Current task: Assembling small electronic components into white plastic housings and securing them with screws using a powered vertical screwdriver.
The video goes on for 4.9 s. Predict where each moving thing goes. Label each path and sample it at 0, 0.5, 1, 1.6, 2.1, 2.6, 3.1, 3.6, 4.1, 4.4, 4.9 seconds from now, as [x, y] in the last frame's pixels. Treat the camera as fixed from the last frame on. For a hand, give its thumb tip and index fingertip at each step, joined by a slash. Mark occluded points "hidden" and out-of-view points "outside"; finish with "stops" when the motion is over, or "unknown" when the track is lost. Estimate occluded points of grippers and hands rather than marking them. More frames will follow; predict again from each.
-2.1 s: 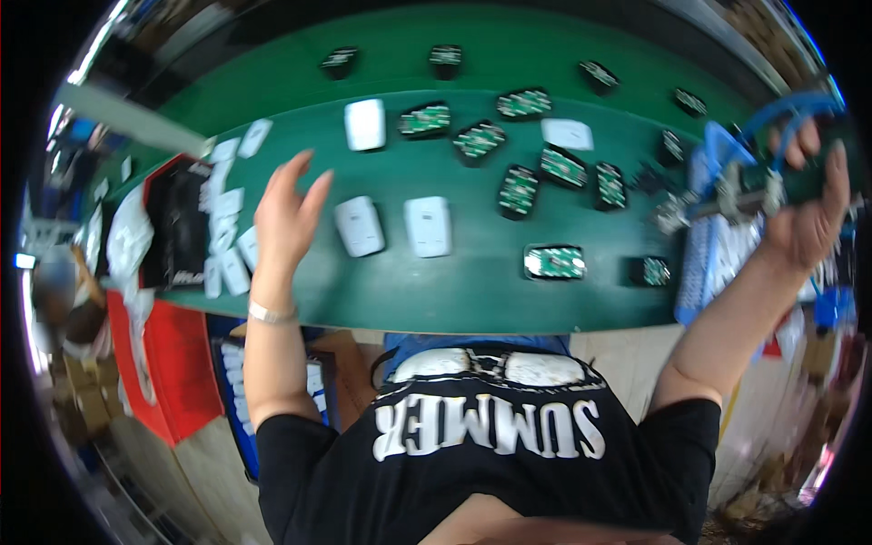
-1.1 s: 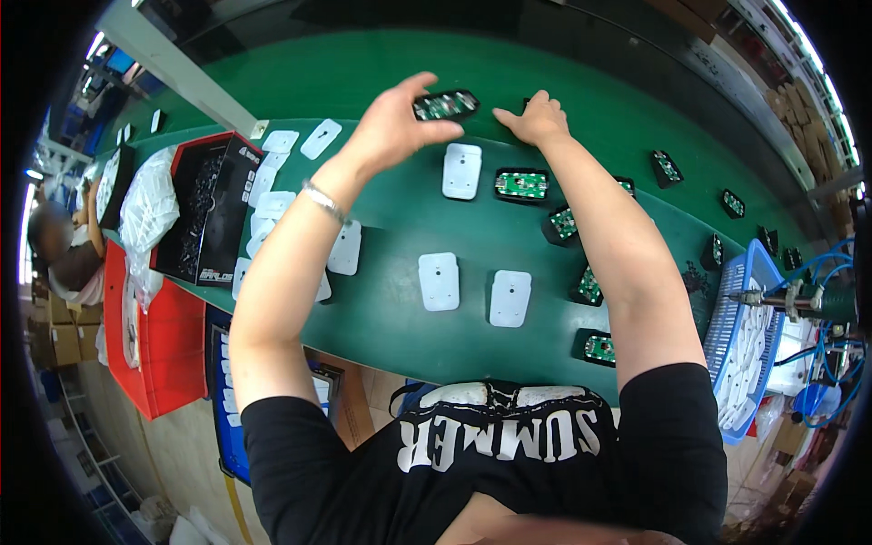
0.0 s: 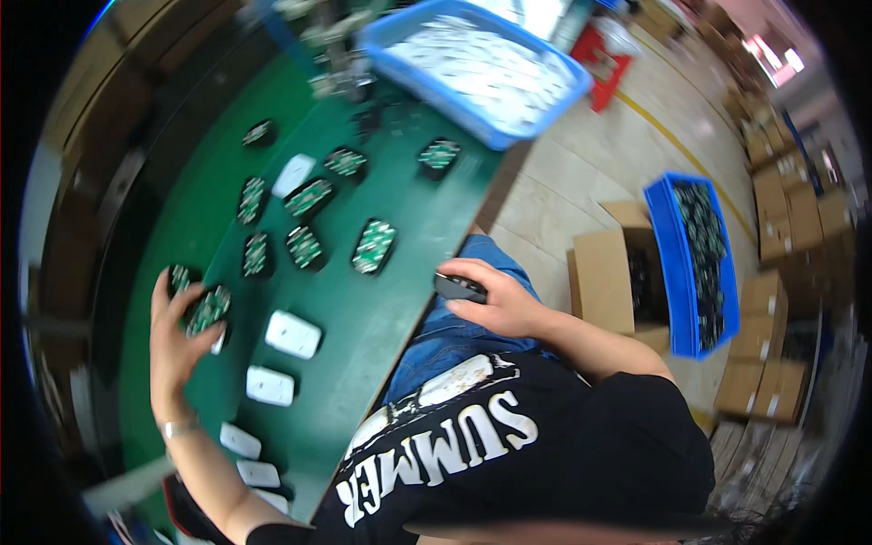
black housing with circuit board: [207, 311] [621, 264] [661, 225] [644, 254] [650, 284] hidden hidden hidden hidden hidden hidden
black housing with circuit board: [461, 287] [652, 270] [694, 296] hidden hidden hidden hidden hidden hidden hidden hidden
black housing with circuit board: [181, 281] [575, 239] [638, 218] [634, 242] [645, 277] hidden hidden hidden hidden hidden hidden
black housing with circuit board: [259, 134] [259, 134] [259, 134] [259, 134] [259, 134] [259, 134] [259, 134] [250, 170] [268, 249] [284, 263] [267, 270]
black housing with circuit board: [256, 255] [256, 255] [256, 255] [256, 255] [256, 255] [256, 255] [256, 255] [256, 255] [256, 255] [260, 251] [292, 262]
black housing with circuit board: [373, 245] [373, 245] [373, 245] [373, 245] [373, 245] [373, 245] [373, 245] [373, 245] [335, 273] [334, 289] [320, 297]
left hand: [225, 332]/[209, 290] [570, 313]/[587, 269] [635, 252]/[643, 236] [630, 273]/[642, 254] [621, 277]/[633, 246] [566, 263]/[556, 238] [231, 217]/[219, 191] [233, 181]/[245, 154] [281, 268]/[267, 255] [294, 284]/[271, 258] [279, 288]/[259, 250]
right hand: [463, 308]/[452, 272] [651, 269]/[657, 265] [696, 289]/[707, 296] [642, 259]/[629, 249] [658, 279]/[646, 273] [653, 229]/[645, 233] [474, 249]/[456, 240] [404, 257]/[369, 225] [345, 289]/[321, 254] [345, 301]/[325, 270] [337, 307]/[311, 282]

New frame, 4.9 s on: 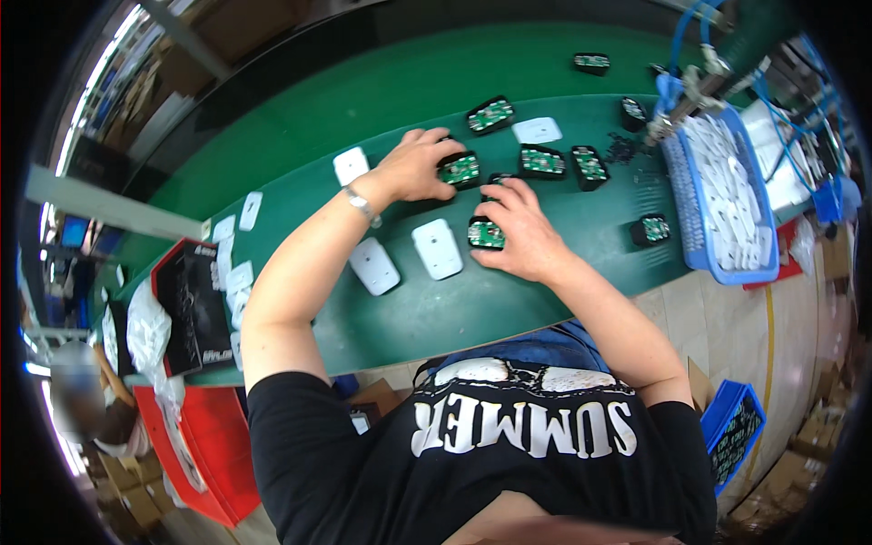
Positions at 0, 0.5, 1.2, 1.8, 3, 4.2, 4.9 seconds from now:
black housing with circuit board: [459, 169] [536, 229] [674, 424] hidden hidden hidden hidden
black housing with circuit board: [497, 187] [534, 237] hidden hidden hidden hidden hidden
black housing with circuit board: [486, 233] [646, 346] [632, 447] hidden hidden hidden hidden
black housing with circuit board: [500, 181] [671, 292] hidden hidden hidden hidden hidden
left hand: [455, 191]/[465, 148] [521, 273]/[552, 219] [672, 437]/[671, 423] [682, 397]/[679, 388] [598, 312]/[588, 298] [581, 315]/[578, 298] [576, 318]/[574, 297]
right hand: [492, 253]/[492, 215] [626, 357]/[657, 329] [634, 444]/[634, 449] [689, 426]/[691, 426] [833, 164]/[831, 164] [814, 141]/[813, 147] [822, 143]/[821, 149]

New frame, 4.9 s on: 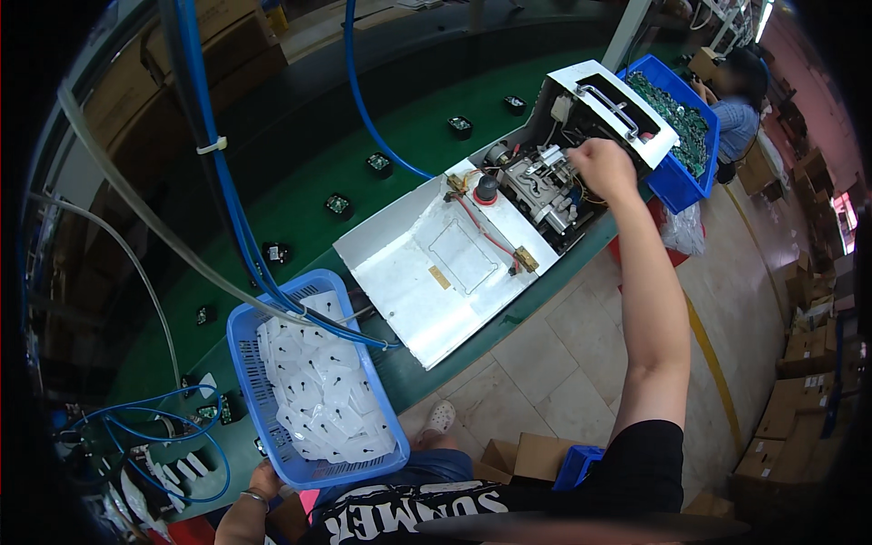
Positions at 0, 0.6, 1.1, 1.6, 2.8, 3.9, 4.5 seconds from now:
green powered screwdriver: [125, 439] [125, 439] [125, 439] [125, 439] [153, 434] [159, 474] [159, 456]
housing with white cover: [201, 466] [201, 466] [201, 466] [201, 466] [201, 466] [213, 459] [224, 460]
left hand: [296, 478]/[293, 464] [310, 473]/[295, 467] [308, 474]/[295, 466] [306, 489]/[305, 478] [241, 517]/[238, 506] [220, 459]/[203, 443] [224, 459]/[223, 443]
right hand: [578, 153]/[585, 160] [551, 400]/[551, 398] [430, 492]/[432, 494] [384, 498]/[386, 495] [125, 433]/[121, 412] [127, 467]/[125, 440] [124, 447]/[126, 425]

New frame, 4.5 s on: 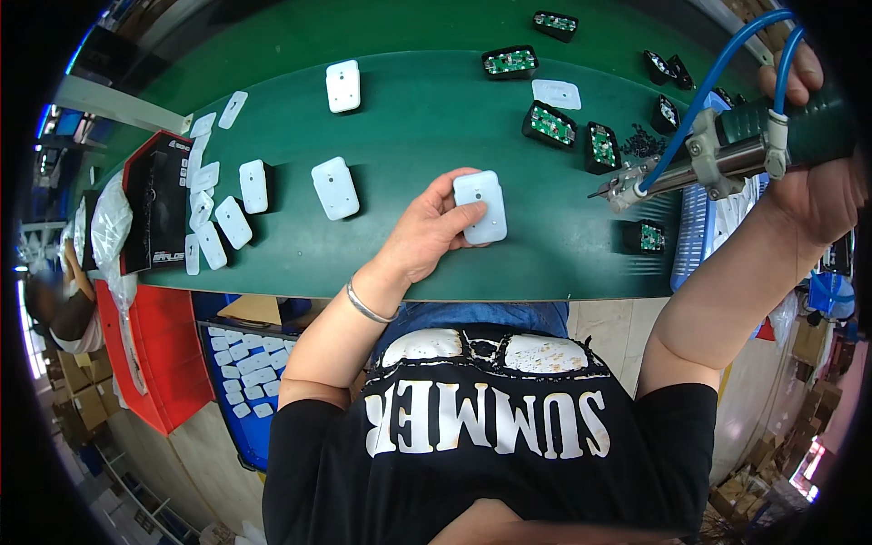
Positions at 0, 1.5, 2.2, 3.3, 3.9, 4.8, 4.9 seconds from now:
green powered screwdriver: [797, 134] [801, 138] [779, 171] [785, 156] [797, 150] [810, 133] [801, 136]
housing with white cover: [480, 207] [484, 214] [560, 202] [491, 190] [441, 28] [409, 6] [409, 6]
black housing with circuit board: [553, 25] [553, 25] [553, 25] [553, 25] [553, 25] outside outside
left hand: [490, 206]/[488, 178] [483, 215]/[477, 186] [558, 195]/[549, 175] [488, 186]/[483, 162] [448, 30]/[432, 17] [520, 20]/outside [526, 19]/[507, 0]

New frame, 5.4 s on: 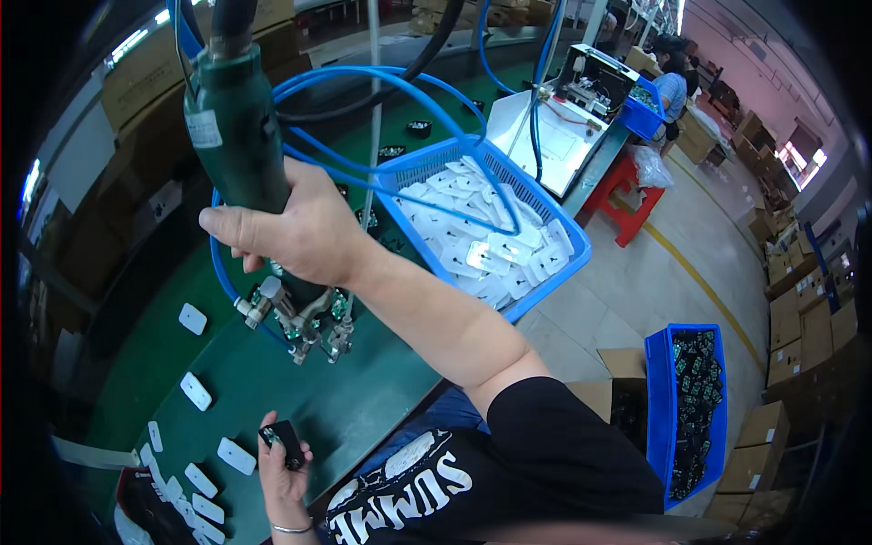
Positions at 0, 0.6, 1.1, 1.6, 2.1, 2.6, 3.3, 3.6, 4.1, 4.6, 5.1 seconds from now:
green powered screwdriver: [259, 184] [294, 241] [277, 218] [294, 130] stops
black housing with circuit board: [282, 443] [301, 436] [301, 423] [296, 407] [299, 416] stops
left hand: [276, 438]/[277, 415] [281, 419]/[307, 402] [289, 414]/[299, 399] [292, 401]/[289, 393] [325, 437]/[316, 426] [553, 342]/[549, 342] [616, 138]/[609, 128] [596, 92]/[592, 80] [586, 90]/[584, 85] stops
right hand: [213, 226]/[233, 216] [230, 185]/[246, 181] [255, 238]/[279, 183] [425, 420]/[420, 378] [535, 409]/[500, 386] [657, 245]/[651, 247] [629, 132]/[627, 135] stops

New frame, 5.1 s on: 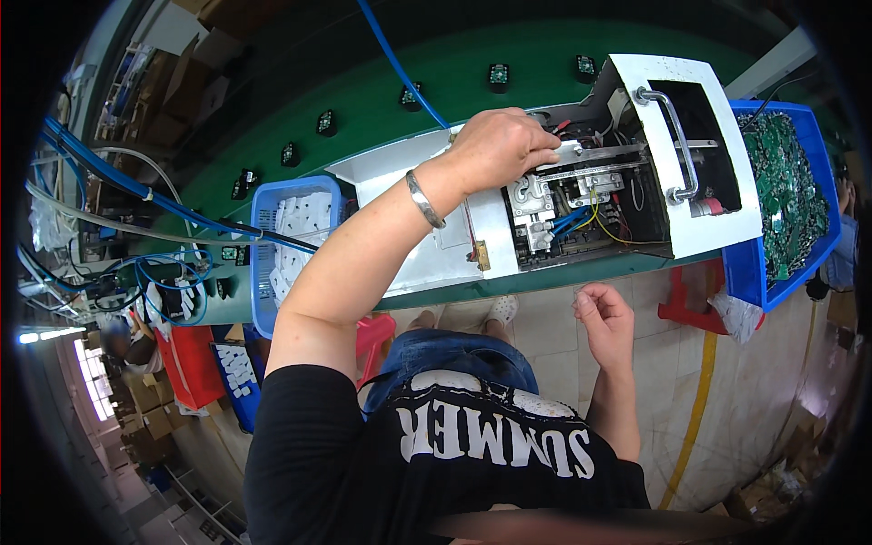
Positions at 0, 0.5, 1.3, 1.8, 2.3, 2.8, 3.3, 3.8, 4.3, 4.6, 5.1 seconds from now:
green powered screwdriver: [157, 264] [157, 264] [157, 264] [157, 264] [157, 264] [157, 264] [157, 261] [169, 271] [168, 280] [170, 286] [175, 277]
black housing with circuit board: [202, 255] [202, 255] [202, 255] [202, 255] [202, 255] [202, 255] [222, 230] [230, 222] [214, 254] [215, 264] [216, 267]
left hand: [561, 160]/[560, 149] [548, 144]/[558, 133] [511, 240]/[515, 217] [334, 391]/[341, 386] [279, 373]/[288, 370] [231, 309]/[233, 305] [235, 231]/[231, 211] [241, 226]/[236, 208] [223, 250]/[227, 239] [220, 258]/[225, 247] [226, 261]/[227, 249]
right hand: [586, 298]/[587, 294] [581, 301]/[582, 297] [550, 302]/[549, 298] [310, 372]/[302, 349] [219, 378]/[219, 353] [193, 339]/[193, 288] [158, 265]/[163, 226] [155, 263]/[158, 246] [155, 272]/[159, 253] [155, 284]/[159, 261] [157, 278]/[160, 251]

